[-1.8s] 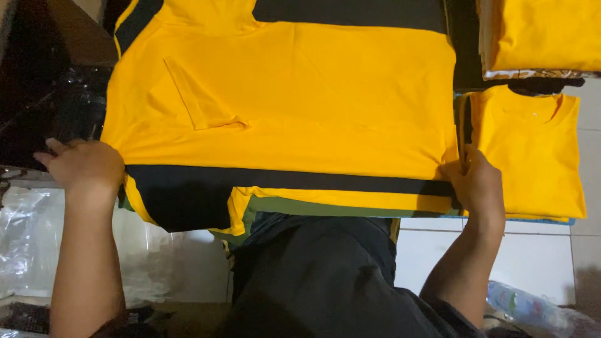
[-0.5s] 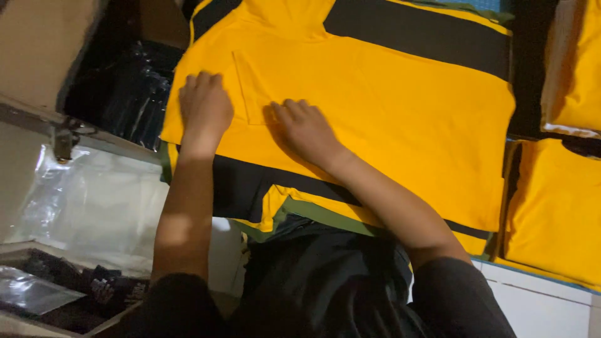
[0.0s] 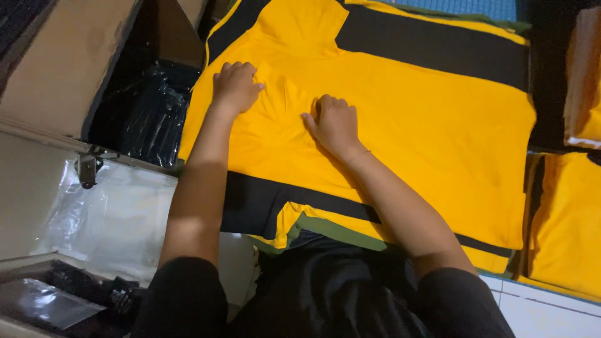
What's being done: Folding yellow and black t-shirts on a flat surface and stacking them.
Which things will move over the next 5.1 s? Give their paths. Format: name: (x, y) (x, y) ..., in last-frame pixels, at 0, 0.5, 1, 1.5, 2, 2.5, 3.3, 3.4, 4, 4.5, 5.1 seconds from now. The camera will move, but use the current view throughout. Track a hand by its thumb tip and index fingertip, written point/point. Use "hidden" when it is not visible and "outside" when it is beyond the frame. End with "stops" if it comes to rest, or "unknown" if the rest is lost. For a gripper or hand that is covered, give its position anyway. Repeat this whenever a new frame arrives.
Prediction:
yellow t-shirt: (362, 131) (369, 131) (352, 126) (352, 126) (349, 120) (367, 134) (349, 147) (349, 146) (360, 145) (346, 146) (363, 145)
left hand: (259, 84)/(254, 77) (219, 139)/(230, 135) (267, 134)/(267, 115) (331, 122)/(333, 101) (348, 66)/(348, 58) (320, 121)/(320, 120) (222, 61)/(219, 56) (220, 60)/(218, 56) (211, 63)/(221, 54) (215, 45)/(221, 33) (303, 103)/(309, 87)
right hand: (307, 111)/(316, 112) (298, 162)/(301, 160) (301, 158)/(295, 136) (368, 124)/(379, 96) (468, 98)/(487, 96) (490, 160)/(492, 164) (316, 71)/(329, 66) (316, 70)/(324, 65) (262, 153)/(257, 141) (380, 149)/(382, 133) (514, 138)/(517, 151)

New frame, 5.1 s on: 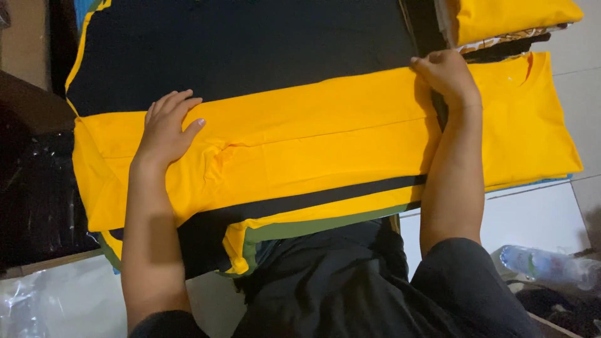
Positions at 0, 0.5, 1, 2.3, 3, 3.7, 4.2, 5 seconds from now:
yellow t-shirt: (268, 146) (251, 148) (251, 148) (259, 153) (268, 140) (272, 135) (275, 133) (277, 136)
left hand: (200, 123)/(198, 103) (213, 130)/(209, 108) (212, 175)/(197, 159) (124, 145)/(104, 138) (129, 144)/(98, 119) (210, 135)/(205, 113) (368, 91)/(365, 72) (401, 60)/(415, 35)
right hand: (415, 65)/(423, 75) (355, 105)/(369, 70) (267, 144)/(256, 120) (199, 122)/(198, 106) (211, 137)/(202, 114) (295, 114)/(302, 88) (445, 97)/(453, 74) (438, 101)/(434, 108)

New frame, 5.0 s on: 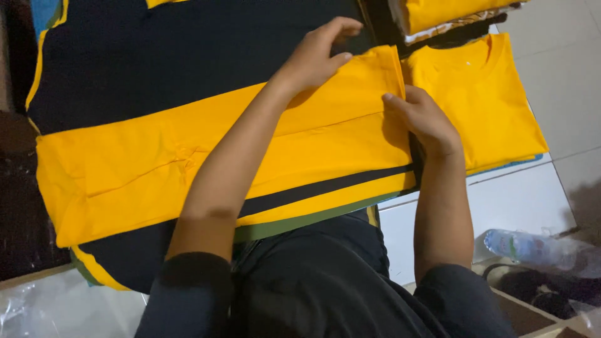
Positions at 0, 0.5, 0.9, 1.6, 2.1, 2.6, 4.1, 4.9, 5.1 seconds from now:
yellow t-shirt: (230, 148) (189, 164) (174, 163) (161, 159) (166, 165) (170, 162) stops
left hand: (346, 60)/(356, 33) (211, 128)/(237, 130) (223, 139)/(214, 118) (206, 164)/(175, 124) (208, 137)/(185, 119) (187, 112)/(190, 119) (184, 102)/(186, 110) (201, 101)/(195, 93) (199, 101)/(198, 101)
right hand: (388, 99)/(387, 105) (300, 125)/(291, 93) (272, 109)/(263, 85) (278, 172)/(275, 122) (282, 112)/(287, 89) (278, 82)/(280, 79) (208, 170)/(195, 134) (213, 134)/(201, 132) (257, 85)/(261, 80)

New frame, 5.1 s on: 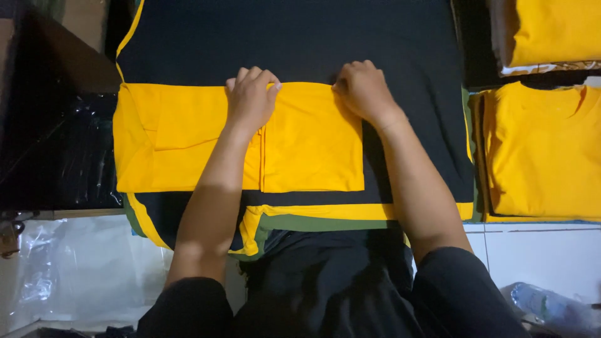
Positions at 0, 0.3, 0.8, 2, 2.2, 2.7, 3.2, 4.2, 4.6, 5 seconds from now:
yellow t-shirt: (239, 137) (240, 136) (240, 134) (238, 136) (238, 136) (238, 135) (201, 135) (279, 103) (305, 104) (302, 103)
left hand: (277, 85)/(275, 85) (278, 83)/(273, 82) (274, 86)/(269, 84) (300, 186)/(298, 151) (289, 187)/(299, 158) (273, 195)/(277, 179) (153, 114)/(204, 100) (233, 128)/(233, 110) (253, 123)/(245, 95) (286, 137)/(279, 117)
right hand: (337, 83)/(341, 79) (349, 83)/(352, 77) (347, 80)/(353, 76) (342, 183)/(363, 137) (354, 159)/(366, 145) (348, 145)/(359, 146) (213, 146)/(213, 132) (310, 78)/(308, 76) (351, 77)/(345, 83) (337, 84)/(332, 75)

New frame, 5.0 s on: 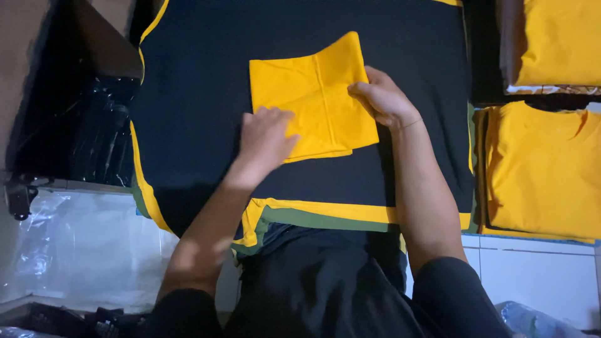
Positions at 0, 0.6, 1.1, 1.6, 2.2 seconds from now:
left hand: (294, 135)/(289, 115) (255, 66)/(249, 59) (265, 92)/(259, 93) (273, 116)/(271, 118) (272, 120)/(266, 123)
right hand: (349, 88)/(345, 78) (320, 161)/(311, 138) (353, 96)/(361, 92) (357, 100)/(363, 99) (358, 109)/(366, 104)

